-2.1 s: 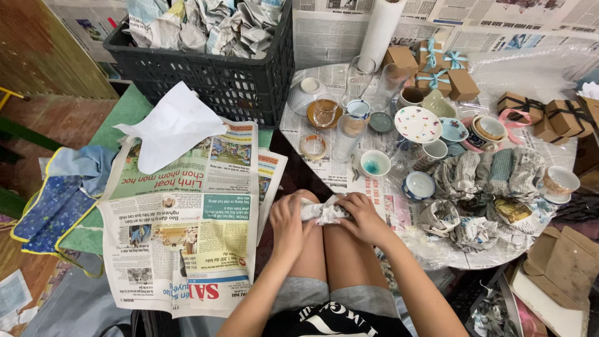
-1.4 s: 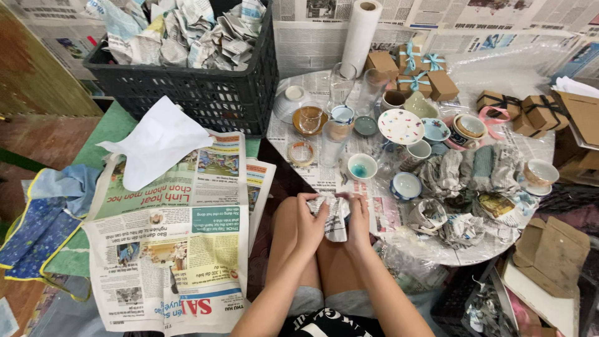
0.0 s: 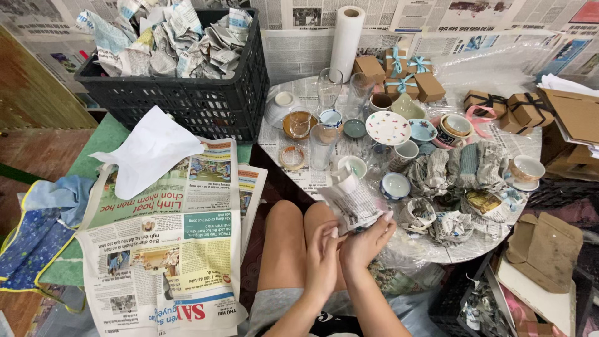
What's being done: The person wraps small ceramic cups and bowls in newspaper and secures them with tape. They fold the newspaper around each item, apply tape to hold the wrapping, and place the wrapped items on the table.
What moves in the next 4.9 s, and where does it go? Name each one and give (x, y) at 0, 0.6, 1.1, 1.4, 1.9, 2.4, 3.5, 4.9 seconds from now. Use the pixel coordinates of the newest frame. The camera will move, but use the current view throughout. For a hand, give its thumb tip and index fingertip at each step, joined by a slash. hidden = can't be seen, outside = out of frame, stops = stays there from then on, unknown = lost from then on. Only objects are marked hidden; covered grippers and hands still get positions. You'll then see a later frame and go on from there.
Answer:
newspaper-wrapped cup bundle: (354, 203) (316, 215) (325, 222) (338, 230) (330, 225) (344, 237) (361, 235) (386, 192)
left hand: (335, 230)/(339, 223) (332, 214)/(334, 211) (348, 222)/(325, 207) (352, 247)/(353, 226) (343, 232)/(338, 209) (354, 254)/(357, 227) (377, 243)/(372, 230) (386, 198)/(389, 187)
right hand: (391, 218)/(380, 213) (352, 219)/(339, 209) (358, 217)/(344, 211) (347, 226)/(338, 220) (352, 231)/(333, 241) (349, 232)/(338, 244) (367, 214)/(354, 212) (387, 195)/(389, 188)

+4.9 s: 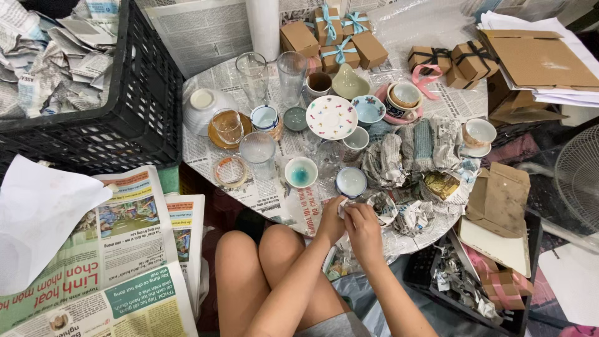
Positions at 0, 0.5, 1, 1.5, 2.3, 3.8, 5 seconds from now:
newspaper-wrapped cup bundle: (344, 208) (344, 214) (345, 213) (351, 205) (368, 189) (382, 208) (416, 148)
left hand: (346, 210)/(347, 196) (341, 220)/(347, 205) (335, 220)/(339, 214) (346, 197)/(346, 188) (376, 188)/(354, 176) (400, 221)/(392, 200) (395, 180)/(392, 159)
right hand: (346, 216)/(347, 208) (344, 223)/(346, 211) (349, 227)/(346, 213) (344, 227)/(364, 197) (399, 198)/(392, 204) (389, 202)/(380, 194) (413, 164)/(433, 157)

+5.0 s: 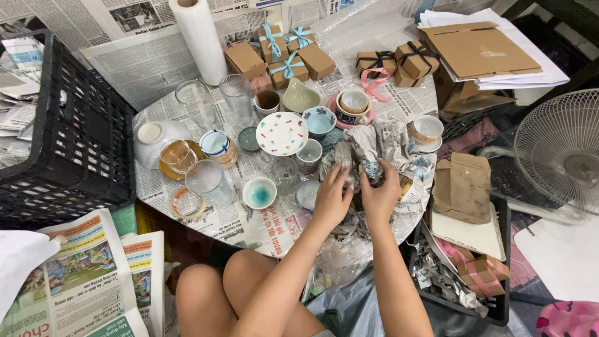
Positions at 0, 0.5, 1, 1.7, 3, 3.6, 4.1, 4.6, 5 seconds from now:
newspaper-wrapped cup bundle: (365, 154) (359, 168) (350, 180) (360, 199) (347, 235) (354, 181) (377, 168) (362, 157) (365, 158)
left hand: (351, 188)/(346, 168) (362, 172)/(326, 146) (348, 169)/(344, 157) (375, 210)/(373, 189) (371, 274)/(362, 269) (355, 139)/(355, 152) (363, 143)/(360, 137) (353, 177)/(351, 157) (345, 176)/(346, 159)
right hand: (363, 171)/(380, 162) (359, 195)/(377, 193) (378, 205)/(365, 187) (365, 195)/(354, 186) (351, 208)/(344, 215) (354, 203)/(373, 180) (392, 178)/(389, 184) (361, 167)/(372, 158) (370, 182)/(380, 173)

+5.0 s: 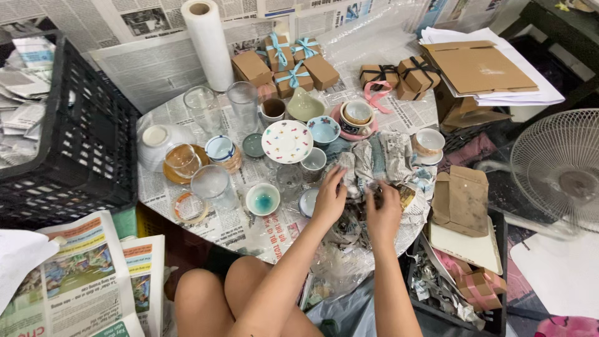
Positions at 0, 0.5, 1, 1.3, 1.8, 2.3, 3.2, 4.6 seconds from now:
newspaper sheet with blue panels: (67, 294) (67, 294) (67, 294) (67, 294) outside outside outside outside
folded newspaper with colorful front page: (67, 294) (67, 294) (67, 294) (67, 294) outside outside outside outside
left hand: (345, 184)/(346, 168) (307, 226)/(312, 218) (194, 255)/(189, 242) (131, 292)/(94, 287) (103, 304)/(96, 296) (114, 320)/(101, 307) (11, 335)/outside (180, 321)/(160, 305)
right hand: (369, 191)/(379, 183) (353, 211)/(365, 196) (228, 250)/(224, 235) (164, 279)/(155, 266) (134, 290)/(131, 285) (143, 267)/(140, 269) (199, 296)/(199, 291) (200, 289)/(195, 279)

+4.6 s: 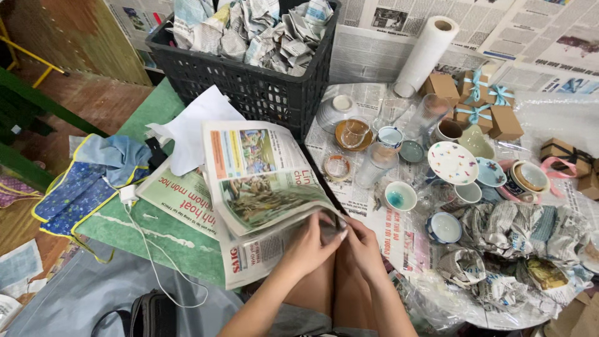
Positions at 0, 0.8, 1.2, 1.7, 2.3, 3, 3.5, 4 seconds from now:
newspaper sheet with blue panels: (267, 192) (246, 182) (187, 179) (221, 187) (256, 207) (257, 225) (252, 220) (252, 226)
folded newspaper with colorful front page: (267, 192) (305, 225) (286, 216) (207, 283) hidden hidden hidden hidden
left hand: (340, 235)/(327, 216) (269, 203)/(276, 191) (222, 147)/(222, 129) (299, 219)/(313, 205) (326, 280)/(323, 233) (357, 274)/(346, 235) (352, 266)/(357, 253) (348, 277)/(357, 262)
right hand: (345, 226)/(340, 217) (351, 237)/(342, 234) (301, 253)/(301, 244) (264, 280)/(256, 270) (344, 236)/(346, 230) (375, 230)/(375, 230) (387, 193)/(401, 171) (369, 171)/(388, 160)

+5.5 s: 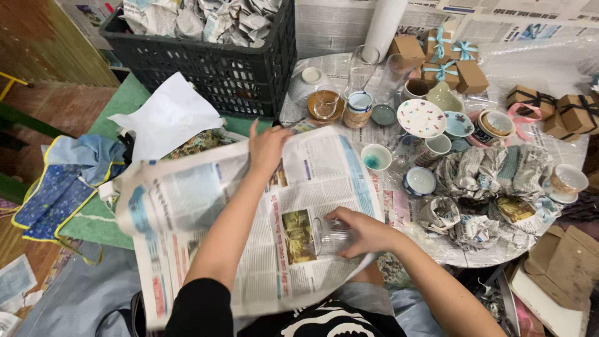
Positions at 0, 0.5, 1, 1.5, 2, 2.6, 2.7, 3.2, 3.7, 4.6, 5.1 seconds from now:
newspaper sheet with blue panels: (253, 223) (257, 214) (258, 221) (258, 223) (253, 218) (251, 210) (255, 205) (254, 208) (248, 222) (249, 236) (248, 235)
clear drinking glass: (334, 236) (337, 232) (350, 240) (340, 239) (336, 239) (325, 234) (321, 230) hidden hidden hidden hidden
left hand: (286, 137)/(291, 136) (335, 247)/(327, 209) (334, 259)/(326, 227) (337, 276)/(331, 228) (327, 272)/(319, 227) (322, 256)/(321, 219) (325, 250)/(323, 218) (328, 257)/(319, 224) (318, 253)/(310, 213) (321, 258)/(315, 221) (317, 254)/(302, 218)
right hand: (342, 257)/(325, 217) (332, 255)/(325, 218) (371, 258)/(356, 225) (371, 238)/(364, 228) (371, 232)/(364, 223) (345, 250)/(350, 220) (336, 261)/(335, 220) (335, 253)/(331, 215) (335, 256)/(327, 214) (357, 199)/(370, 195) (375, 208)/(372, 207)

